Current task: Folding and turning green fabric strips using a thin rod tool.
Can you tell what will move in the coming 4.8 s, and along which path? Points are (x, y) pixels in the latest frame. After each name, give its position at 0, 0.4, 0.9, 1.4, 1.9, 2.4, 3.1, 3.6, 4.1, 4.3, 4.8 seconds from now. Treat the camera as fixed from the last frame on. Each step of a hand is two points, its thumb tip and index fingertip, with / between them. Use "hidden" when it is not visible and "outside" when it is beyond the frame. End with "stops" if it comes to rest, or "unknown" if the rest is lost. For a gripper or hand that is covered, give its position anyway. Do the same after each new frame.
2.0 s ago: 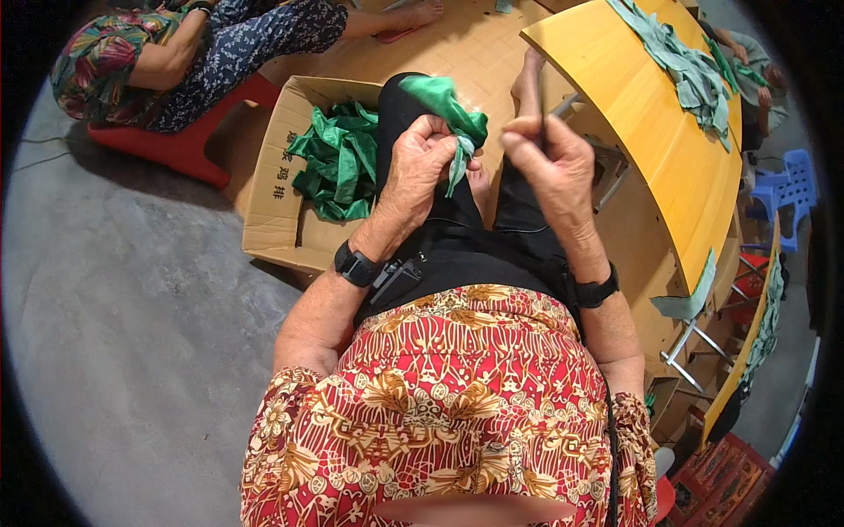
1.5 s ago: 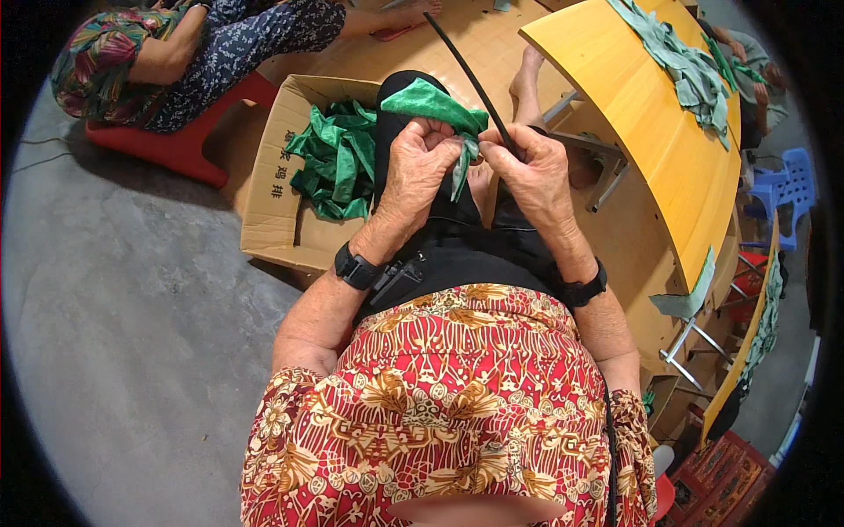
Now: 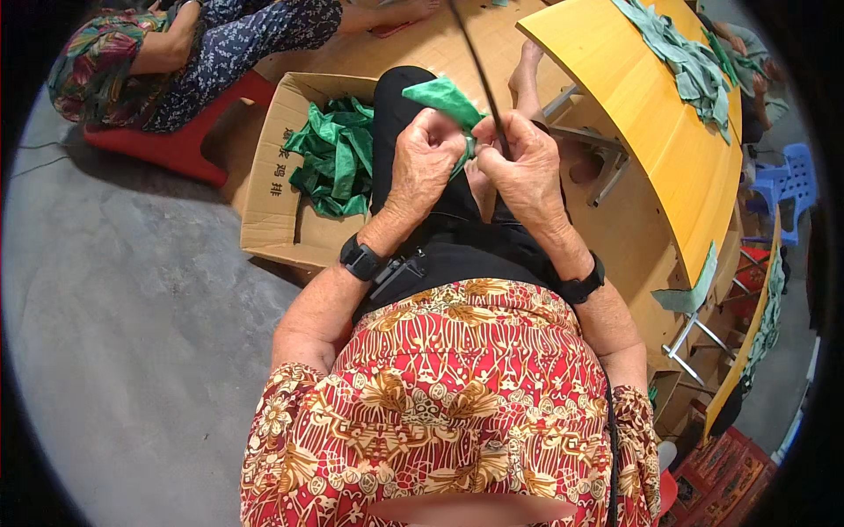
green velvet fabric strip: (464, 119) (466, 126) (494, 130) (464, 134) (469, 123) (456, 121) (437, 104) (445, 105) (430, 95) (424, 84) (435, 85)
thin black rod: (483, 76) (501, 67) (553, 57) (486, 68) (493, 67) (486, 60) (495, 157) (494, 160) (479, 141) (474, 140) (476, 147)
left hand: (463, 140)/(460, 134) (464, 139)/(466, 129) (477, 142)/(476, 139) (458, 134)/(457, 136) (457, 126)/(454, 120) (443, 120)/(461, 121) (417, 99)/(438, 91) (440, 107)/(457, 98) (400, 79)/(455, 87) (395, 77)/(430, 77) (418, 88)/(437, 78)
right hand: (482, 147)/(480, 137) (492, 125)/(493, 126) (504, 114)/(508, 111) (481, 137)/(480, 133) (490, 140)/(490, 131) (499, 136)/(491, 123) (547, 211)/(536, 183) (544, 204)/(529, 179) (524, 181)/(510, 159) (524, 184)/(508, 158) (517, 195)/(499, 160)

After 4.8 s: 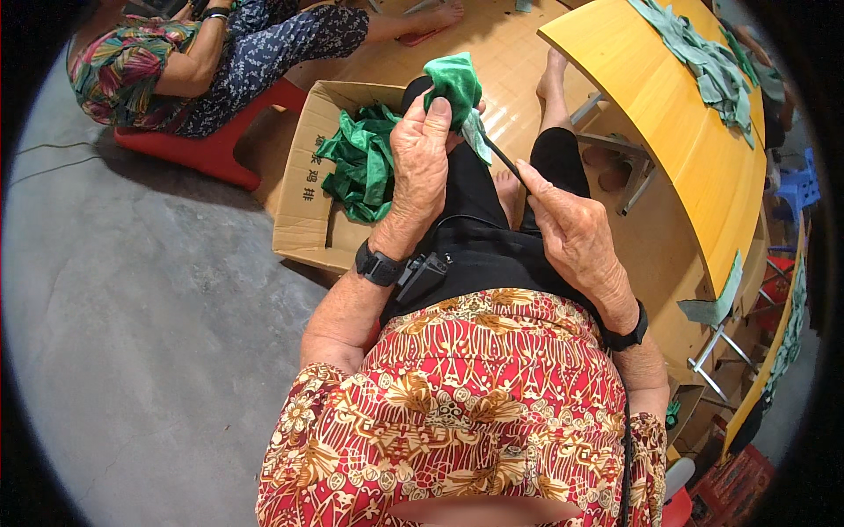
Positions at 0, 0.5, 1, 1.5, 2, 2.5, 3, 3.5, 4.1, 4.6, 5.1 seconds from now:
green velvet fabric strip: (459, 95) (467, 90) (447, 85) (485, 89) (567, 72) (612, 85) (641, 103) (664, 111) (642, 87) (630, 105) (614, 89)
thin black rod: (501, 155) (502, 147) (492, 154) (519, 145) (595, 143) (619, 146) (640, 165) (645, 158) (635, 145) (640, 140) (623, 136)
left hand: (442, 98)/(461, 87) (451, 82)/(475, 81) (431, 67)/(452, 65) (467, 79)/(480, 74) (548, 56)/(556, 52) (601, 68)/(608, 67) (666, 132)/(662, 132) (649, 119)/(646, 102) (646, 86)/(642, 75) (638, 108)/(635, 107) (611, 77)/(613, 88)
right hand: (542, 203)/(524, 168) (526, 184)/(513, 150) (532, 195)/(510, 161) (561, 202)/(544, 163) (620, 218)/(621, 179) (635, 222)/(638, 185) (644, 203)/(649, 172) (643, 202)/(651, 176) (643, 198)/(641, 166) (642, 183)/(644, 156) (634, 200)/(639, 167)

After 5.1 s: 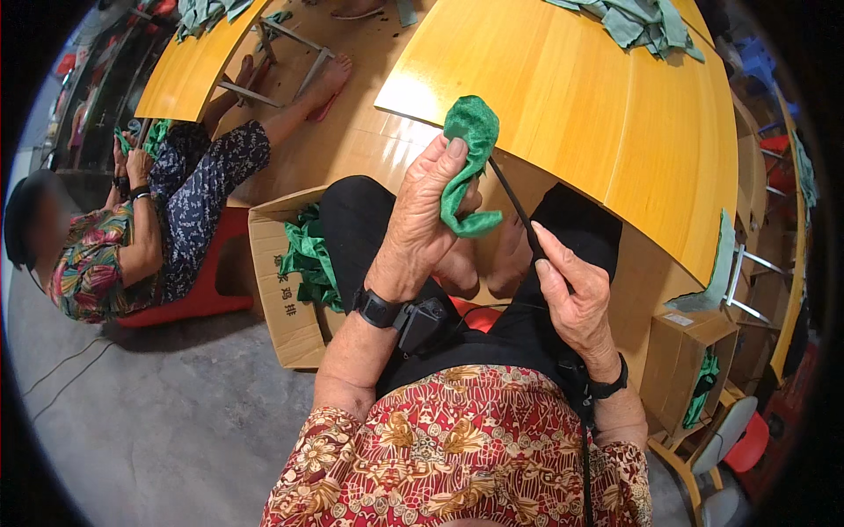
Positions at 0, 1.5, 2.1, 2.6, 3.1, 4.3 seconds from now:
green velvet fabric strip: (470, 152) (493, 183) (478, 182) (480, 159) (493, 171) (484, 205)
thin black rod: (510, 194) (529, 213) (521, 223) (524, 212) (542, 212) (530, 229)
left hand: (456, 143)/(471, 146) (491, 176)/(491, 152) (469, 166)/(463, 141) (455, 152)/(449, 146) (493, 188)/(494, 162) (475, 172)/(475, 170)
right hand: (544, 266)/(539, 227) (541, 248)/(532, 211) (544, 256)/(534, 221) (549, 258)/(541, 223) (551, 241)/(546, 206) (540, 260)/(531, 227)

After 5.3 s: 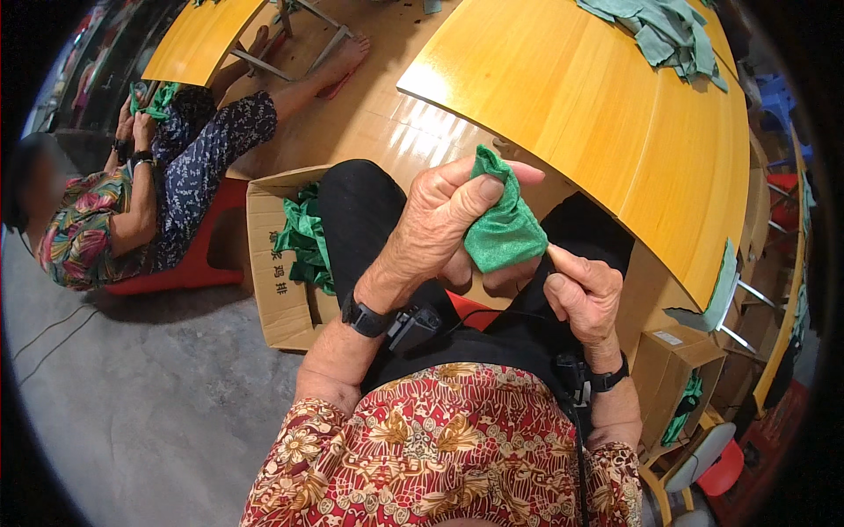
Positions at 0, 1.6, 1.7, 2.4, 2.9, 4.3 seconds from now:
green velvet fabric strip: (504, 220) (493, 196) (492, 196) (518, 176) (494, 178) (480, 166)
left hand: (501, 180)/(527, 178) (488, 173)/(496, 176) (484, 169)/(493, 169) (465, 151)/(453, 130) (459, 143)/(487, 135) (445, 148)/(468, 140)
right hand: (550, 281)/(544, 248) (537, 256)/(531, 221) (538, 254)/(531, 220) (550, 250)/(548, 216) (530, 263)/(522, 228) (539, 247)/(532, 212)

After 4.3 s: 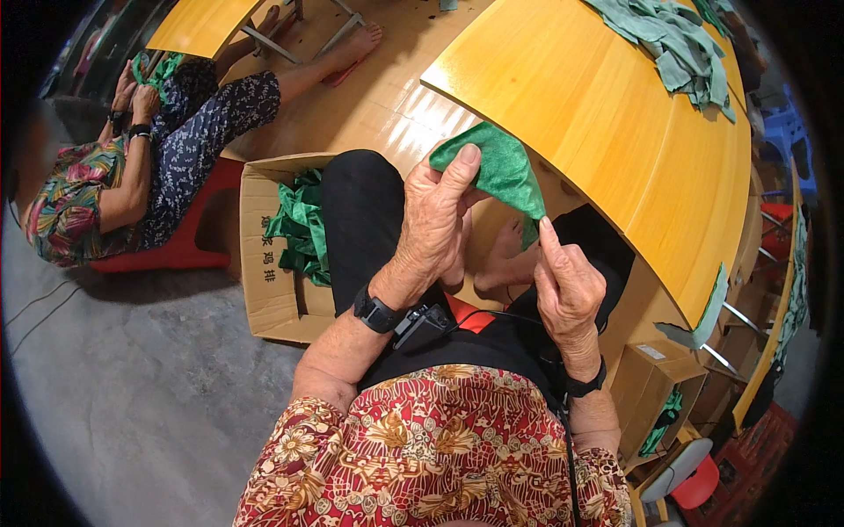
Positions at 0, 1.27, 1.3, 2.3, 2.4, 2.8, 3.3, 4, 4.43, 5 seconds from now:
green velvet fabric strip: (501, 171) (511, 205) (501, 206) (575, 232) (570, 245) (408, 157) (286, 224) hidden hidden hidden
thin black rod: hidden (531, 255) (529, 259) (666, 164) (671, 168) (717, 210) (710, 252) (662, 284) (648, 187) (668, 217)
pale green inside-out fabric strip: (705, 320) (705, 320) (705, 320) (705, 320) (705, 320) (705, 320) (714, 284) (679, 312) (559, 271) (601, 242)
left hand: (469, 149)/(491, 144) (490, 178)/(494, 154) (489, 174)/(486, 159) (568, 263)/(565, 250) (554, 284)/(555, 271) (363, 181)/(364, 160) (270, 233)/(272, 230) (288, 248)/(282, 242) (446, 232)/(454, 203) (593, 238)/(602, 225)
right hand: (546, 256)/(545, 222) (554, 281)/(544, 251) (554, 285)/(543, 256) (627, 186)/(621, 194) (635, 190)/(629, 197) (697, 268)/(697, 261) (709, 299)/(714, 296) (701, 302)/(700, 299) (589, 260)/(590, 256) (614, 268)/(609, 264)

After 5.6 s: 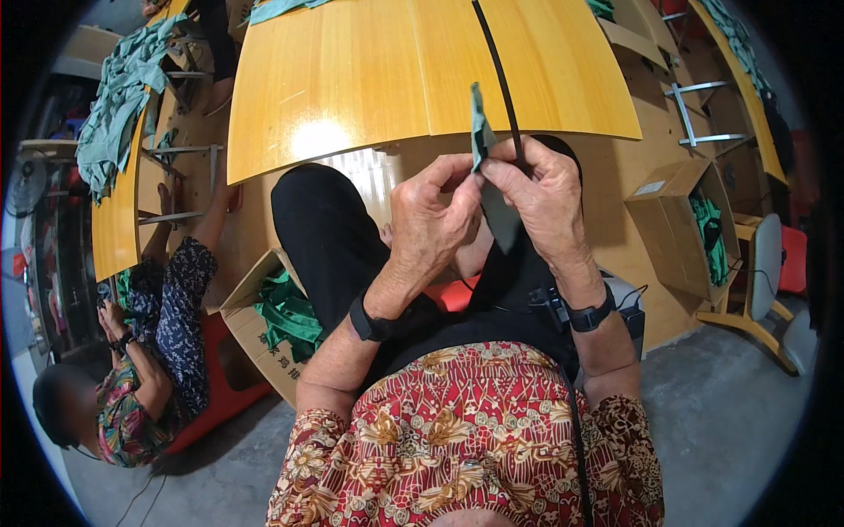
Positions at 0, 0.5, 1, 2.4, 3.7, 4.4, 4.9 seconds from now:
thin black rod: (501, 82) (526, 89) (524, 77) (531, 88) (488, 52) (449, 31) (465, 25)
pale green inside-out fabric strip: (485, 165) (499, 196) (489, 120) (490, 127) (435, 73) (422, 89) (431, 88)
left hand: (479, 179)/(473, 167) (495, 174)/(497, 182) (495, 142)/(494, 143) (496, 163)/(493, 161) (469, 121)/(462, 99) (437, 105)/(425, 73) (442, 105)/(435, 97)
right hand: (491, 167)/(490, 165) (513, 157)/(512, 161) (507, 146)/(516, 153) (514, 145)/(511, 146) (487, 118)/(486, 120) (451, 95)/(451, 101) (455, 91)/(454, 92)

